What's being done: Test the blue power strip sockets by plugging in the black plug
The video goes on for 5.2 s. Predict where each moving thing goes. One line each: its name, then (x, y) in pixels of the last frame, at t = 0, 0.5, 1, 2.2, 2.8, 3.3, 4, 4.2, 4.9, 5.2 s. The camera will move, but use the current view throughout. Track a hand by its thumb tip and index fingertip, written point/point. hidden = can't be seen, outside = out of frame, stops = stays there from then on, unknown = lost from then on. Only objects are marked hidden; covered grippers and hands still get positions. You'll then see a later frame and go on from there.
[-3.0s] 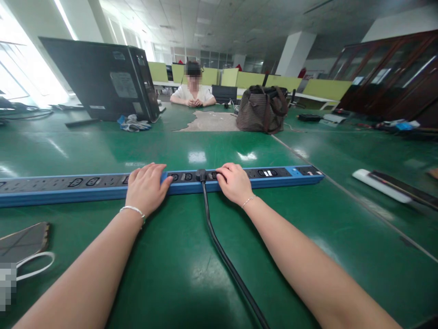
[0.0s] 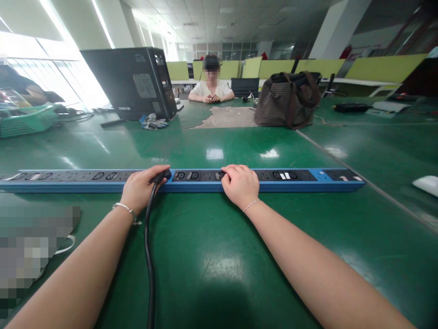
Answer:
black power plug with cable: (164, 175) (165, 174) (165, 174) (161, 178) (163, 177) (211, 155) (212, 172) (211, 172) (216, 169) (213, 171)
right hand: (227, 174)/(222, 171) (228, 174)/(222, 171) (226, 175)/(220, 169) (159, 182)/(154, 173) (165, 173)/(158, 164) (206, 160)/(204, 146) (210, 173)/(200, 163) (210, 173)/(202, 163) (212, 172)/(209, 161) (209, 173)/(205, 164)

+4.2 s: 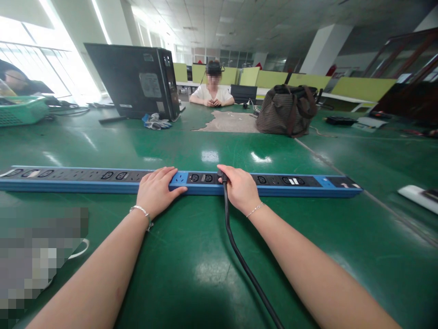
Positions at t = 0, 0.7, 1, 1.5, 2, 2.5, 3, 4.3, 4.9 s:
black power plug with cable: (224, 176) (229, 173) (225, 175) (223, 179) (222, 180) (222, 178) (222, 179) (280, 173) (280, 175)
right hand: (225, 177)/(216, 167) (226, 176)/(222, 165) (223, 177)/(219, 168) (220, 181)/(217, 172) (219, 180)/(216, 171) (219, 180)/(217, 172) (220, 176)/(218, 168) (279, 169)/(273, 167) (280, 173)/(274, 169)

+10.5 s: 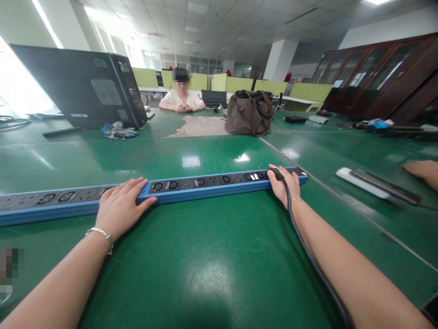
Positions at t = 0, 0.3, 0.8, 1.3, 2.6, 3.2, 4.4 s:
black power plug with cable: (276, 173) (276, 172) (274, 170) (296, 166) (287, 170) stops
right hand: (270, 171)/(267, 167) (270, 171)/(265, 169) (270, 171)/(266, 169) (305, 161)/(294, 160) (281, 167)/(278, 165) stops

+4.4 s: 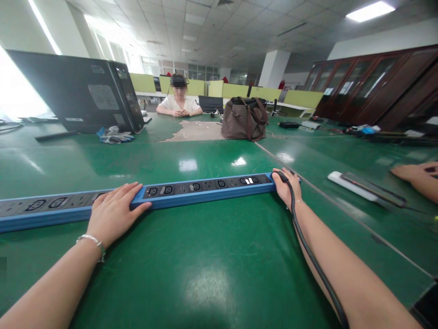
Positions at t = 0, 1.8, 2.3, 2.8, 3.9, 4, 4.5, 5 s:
black power plug with cable: (280, 175) hidden hidden hidden (271, 176) (271, 176) (281, 169) (244, 176)

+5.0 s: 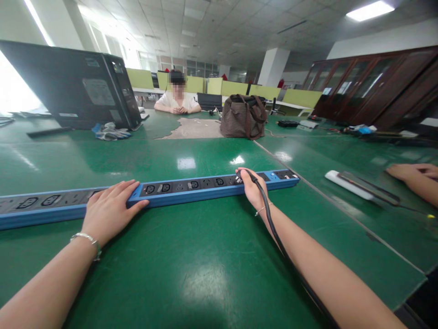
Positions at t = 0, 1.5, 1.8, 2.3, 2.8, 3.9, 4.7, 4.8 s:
black power plug with cable: (242, 175) (236, 178) (237, 178) (236, 179) (237, 177) (200, 180) (189, 178) (187, 180)
left hand: (145, 197)/(137, 182) (146, 197)/(138, 182) (146, 198)/(138, 183) (146, 198)/(138, 182) (147, 199)/(139, 182) (144, 194)/(150, 183) stops
right hand: (243, 171)/(237, 171) (230, 177)/(230, 171) (230, 177)/(230, 173) (229, 178)/(229, 174) (231, 176)/(229, 176) (194, 179)/(194, 175) (183, 172)/(184, 175) (180, 174)/(182, 177)

